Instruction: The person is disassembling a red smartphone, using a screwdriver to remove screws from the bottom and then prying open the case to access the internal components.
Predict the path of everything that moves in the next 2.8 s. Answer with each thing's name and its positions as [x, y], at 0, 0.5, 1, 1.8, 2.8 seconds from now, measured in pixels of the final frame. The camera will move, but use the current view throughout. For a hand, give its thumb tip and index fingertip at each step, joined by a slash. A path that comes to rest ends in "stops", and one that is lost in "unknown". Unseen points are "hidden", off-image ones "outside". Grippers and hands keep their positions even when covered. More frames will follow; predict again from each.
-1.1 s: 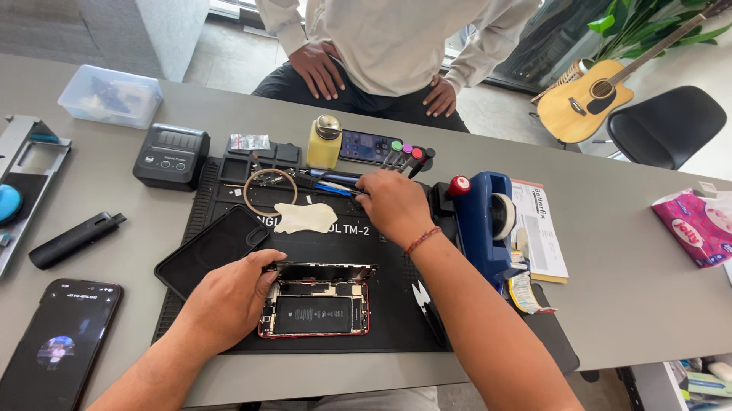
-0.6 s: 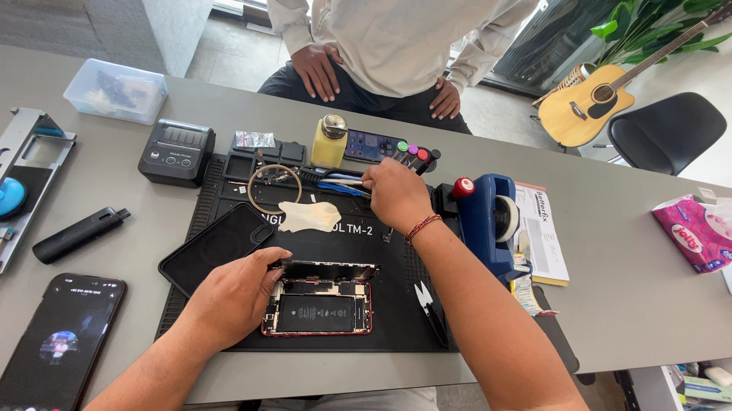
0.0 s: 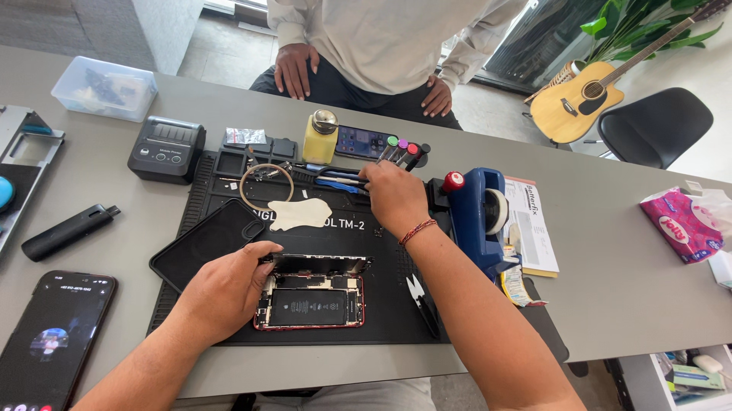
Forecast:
opened red smartphone: [310, 300] [308, 301] [296, 301] [288, 300] [302, 299]
yellow and white glue tube: [515, 285] [515, 285] [515, 285] [526, 265] [575, 297]
black phone with blank screen: [544, 325] [544, 325] [544, 325] [532, 303] [533, 322]
left hand: [267, 274]/[275, 255] [262, 274]/[268, 252] [246, 269]/[249, 244] [241, 267]/[244, 247] [250, 272]/[255, 249]
right hand: [370, 189]/[366, 185] [529, 262]/[529, 254] [517, 341]/[519, 329] [545, 311]/[548, 312] [579, 344]/[580, 323]

